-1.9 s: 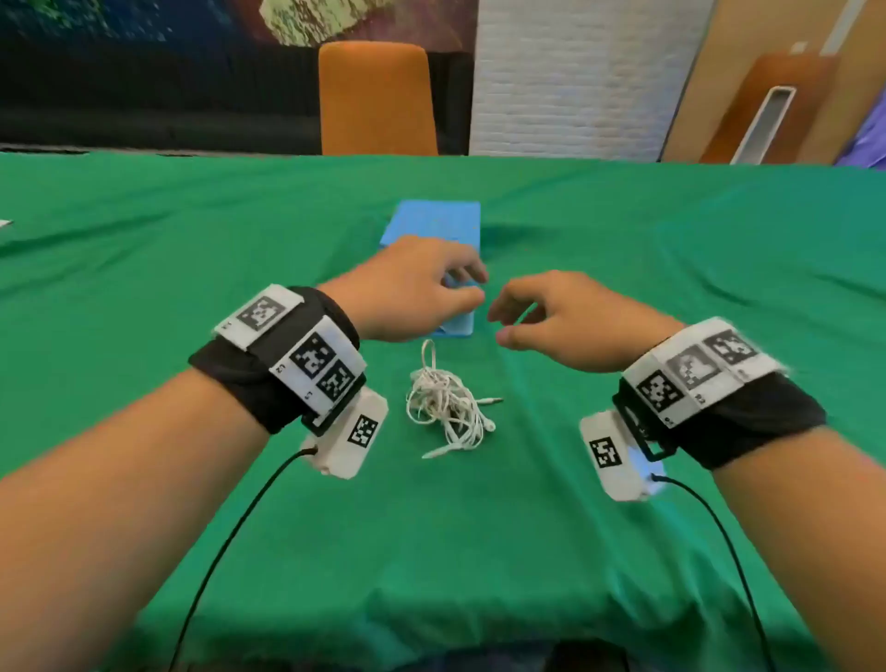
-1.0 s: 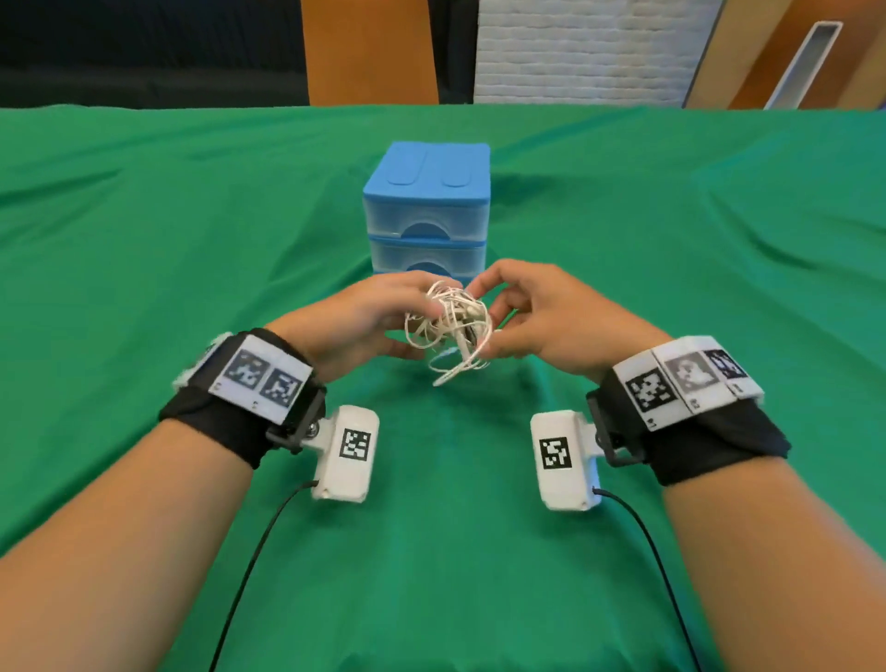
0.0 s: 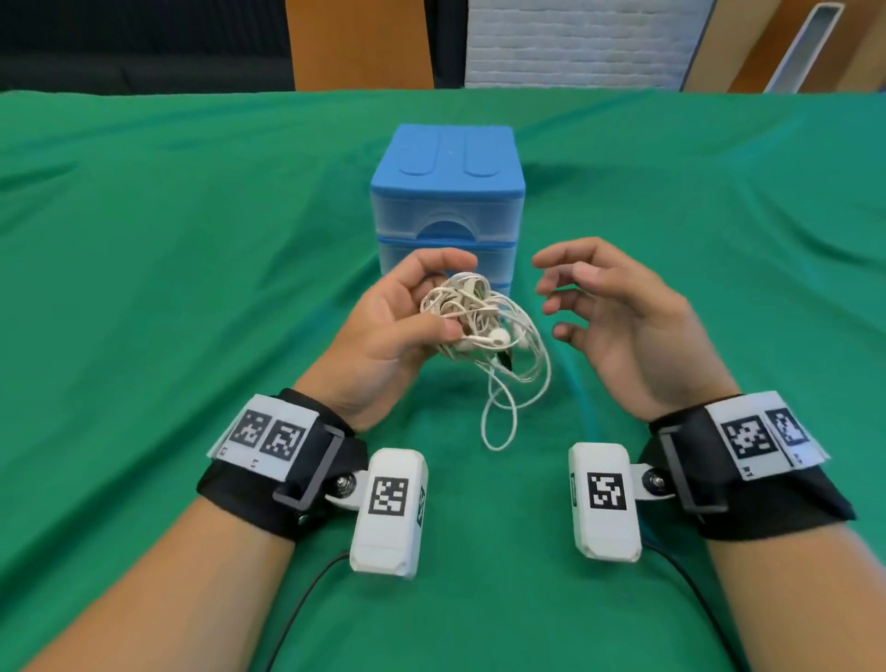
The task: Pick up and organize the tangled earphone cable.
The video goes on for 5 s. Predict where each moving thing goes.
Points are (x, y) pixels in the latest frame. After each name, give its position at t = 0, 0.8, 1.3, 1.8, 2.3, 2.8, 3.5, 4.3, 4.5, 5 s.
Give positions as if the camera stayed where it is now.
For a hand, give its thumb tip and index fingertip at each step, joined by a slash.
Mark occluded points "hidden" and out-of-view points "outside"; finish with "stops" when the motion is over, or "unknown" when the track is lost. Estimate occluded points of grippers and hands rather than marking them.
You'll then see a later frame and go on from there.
tangled white earphone cables: (479, 321) (487, 328) (506, 352) (497, 353) (499, 359) (494, 373) (496, 358) (495, 356) (482, 366) (494, 352)
left hand: (461, 334)/(473, 268) (443, 313)/(482, 276) (491, 339)/(497, 307) (468, 330)/(474, 304) (475, 327)/(480, 304) (489, 321)/(494, 276) (494, 360)/(512, 297) (484, 335)/(477, 329) (490, 329)/(482, 325) (471, 331)/(476, 315)
right hand: (573, 283)/(543, 267) (513, 316)/(526, 308) (525, 308)/(528, 299) (531, 333)/(520, 317) (518, 338)/(534, 327) (527, 313)/(515, 288) (582, 262)/(593, 261) (576, 256)/(576, 247) (503, 337)/(508, 323) (527, 304)/(525, 302)

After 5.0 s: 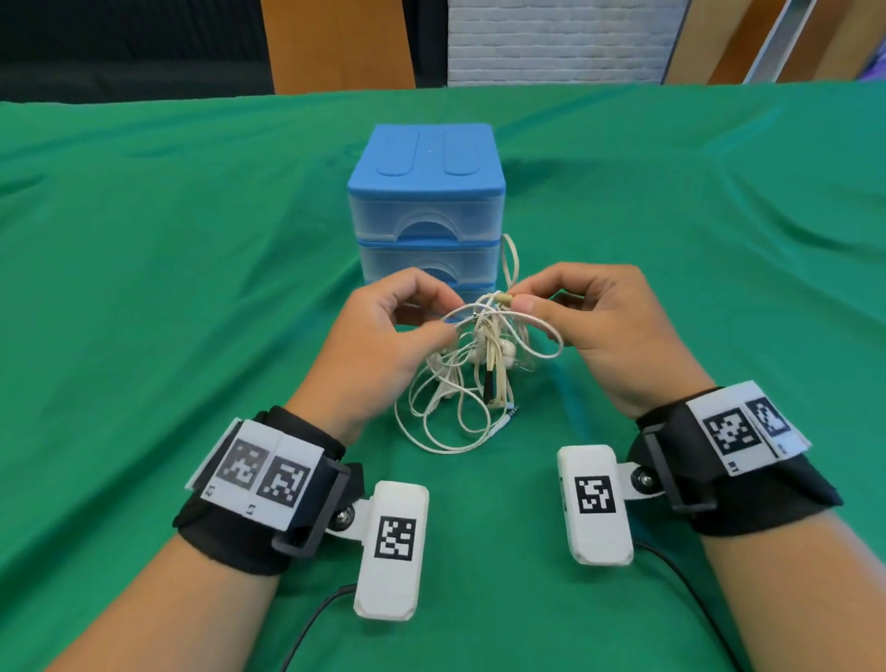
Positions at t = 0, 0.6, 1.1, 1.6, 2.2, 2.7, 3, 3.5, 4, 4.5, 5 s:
tangled white earphone cables: (478, 353) (469, 360) (464, 365) (472, 370) (477, 372) (484, 357) (483, 360) (483, 380) (469, 351) stops
left hand: (455, 332)/(460, 316) (461, 315)/(459, 327) (455, 315)/(449, 304) (465, 320)/(471, 314) (477, 324)/(474, 292) (445, 321)/(466, 306) (473, 336)/(483, 309) (494, 355)/(494, 331) (458, 324)/(458, 304) (465, 333)/(456, 305) (477, 343)/(456, 313)
right hand: (511, 303)/(509, 301) (519, 288)/(513, 280) (488, 354)/(498, 336) (469, 353)/(496, 333) (481, 348)/(499, 343) (554, 305)/(563, 306) (532, 285)/(530, 281) (503, 334)/(489, 306) (535, 365)/(520, 349) (495, 362)/(478, 307) (501, 338)/(496, 337)

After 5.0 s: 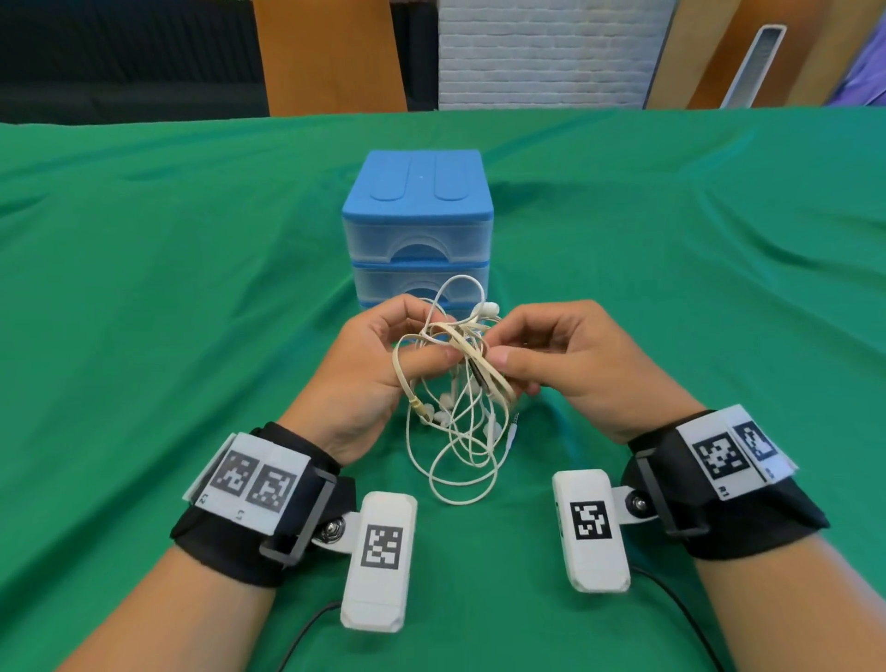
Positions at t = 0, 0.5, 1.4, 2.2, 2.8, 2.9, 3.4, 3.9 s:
tangled white earphone cables: (461, 374) (472, 362) (464, 368) (463, 378) (457, 379) (457, 378) (453, 386) (452, 392)
left hand: (468, 361)/(447, 332) (402, 334)/(428, 310) (450, 364)/(467, 322) (467, 352)/(473, 343) (465, 347)/(461, 350) (466, 347)/(459, 351) (455, 340)/(455, 354) (456, 343)/(457, 356)
right hand: (491, 356)/(486, 355) (516, 304)/(520, 318) (531, 292)/(530, 305) (511, 324)/(511, 338) (528, 305)/(531, 323) (528, 305)/(529, 318) (485, 345)/(486, 334) (486, 352)/(481, 346)

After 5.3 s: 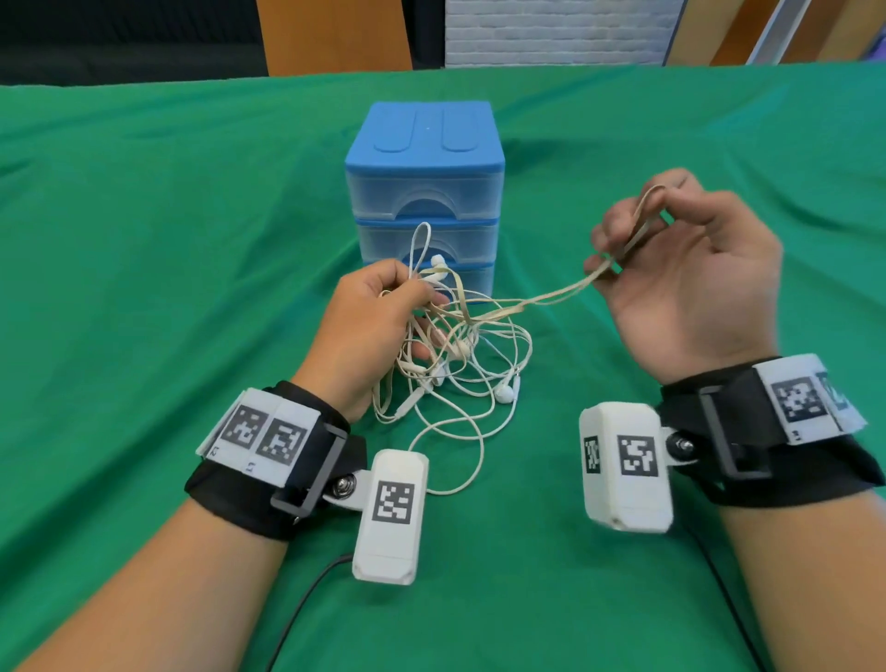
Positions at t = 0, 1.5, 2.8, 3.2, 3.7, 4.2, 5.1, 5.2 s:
tangled white earphone cables: (448, 344) (445, 340) (424, 335) (419, 333) (414, 334) (422, 324) (435, 338) (437, 339)
left hand: (431, 294)/(428, 305) (418, 275)/(427, 282) (399, 273)/(398, 282) (392, 267)/(392, 278) (383, 268)/(383, 280) (394, 258)/(393, 265) (452, 284)/(446, 276) (454, 288)/(450, 281)
right hand: (660, 200)/(667, 211) (559, 254)/(584, 216) (700, 180)/(699, 184) (726, 168)/(715, 176) (782, 168)/(759, 190) (612, 199)/(600, 227) (458, 323)/(472, 326) (483, 295)/(491, 309)

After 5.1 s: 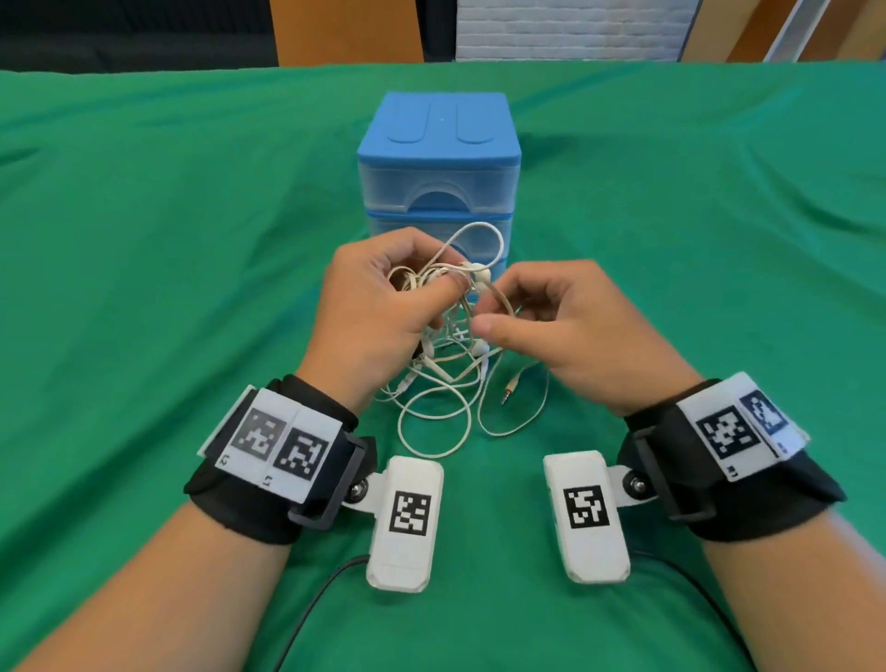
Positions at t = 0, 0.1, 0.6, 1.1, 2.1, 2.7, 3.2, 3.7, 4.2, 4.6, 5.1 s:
tangled white earphone cables: (446, 333) (448, 334) (453, 333) (447, 336) (453, 335) (452, 347) (454, 347) (459, 353) stops
left hand: (465, 278)/(458, 270) (467, 283)/(462, 275) (463, 278)/(466, 276) (459, 277)/(457, 265) (438, 271)/(459, 275) (455, 271)/(459, 265) (428, 297)/(457, 277) (437, 304)/(467, 299) (460, 293)/(472, 306) (458, 291)/(471, 304) (466, 299)/(472, 298)
right hand: (470, 318)/(483, 321) (497, 290)/(504, 304) (543, 258)/(551, 223) (474, 325)/(481, 311) (673, 213)/(674, 216) (483, 310)/(496, 322) (671, 183)/(671, 191) (639, 202)/(636, 208) (549, 274)/(533, 263) (499, 311)/(501, 309) (659, 197)/(659, 198)

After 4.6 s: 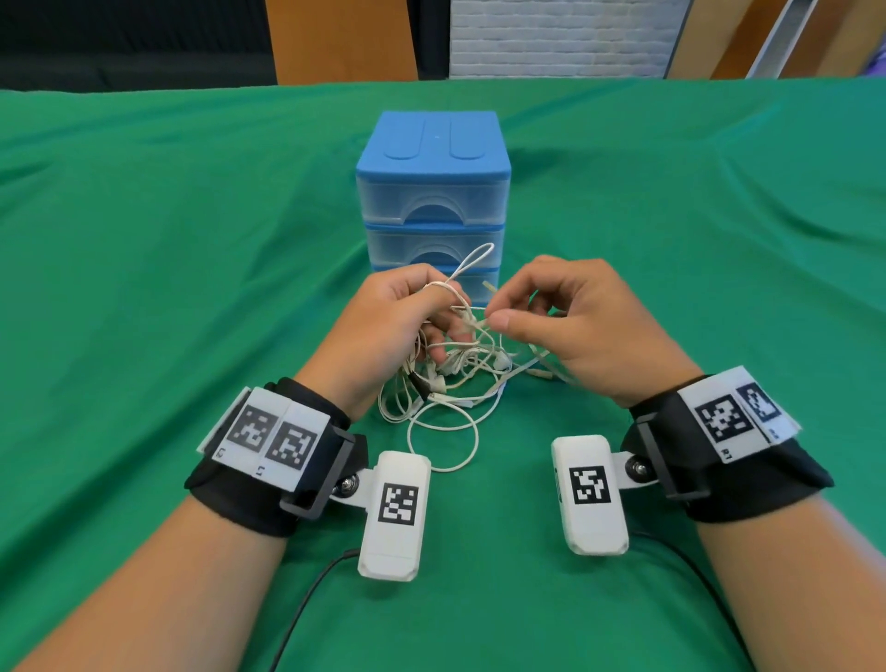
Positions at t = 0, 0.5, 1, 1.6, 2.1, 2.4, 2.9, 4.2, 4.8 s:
tangled white earphone cables: (454, 360) (457, 356) (452, 359) (443, 328) (444, 316) (451, 319) (458, 314) (464, 329) (472, 337)
left hand: (453, 298)/(465, 311) (460, 306)/(466, 305) (460, 298)/(461, 300) (423, 266)/(431, 258) (430, 265)/(437, 242) (450, 271)/(455, 232) (457, 294)/(461, 248) (465, 282)/(471, 299) (489, 320)/(497, 304)
right hand: (491, 317)/(494, 315) (640, 208)/(640, 209) (492, 300)/(491, 308) (623, 231)/(623, 232) (520, 284)/(512, 302) (466, 375)/(453, 370) (521, 280)/(504, 289) (600, 234)/(618, 164) (548, 228)/(547, 242)

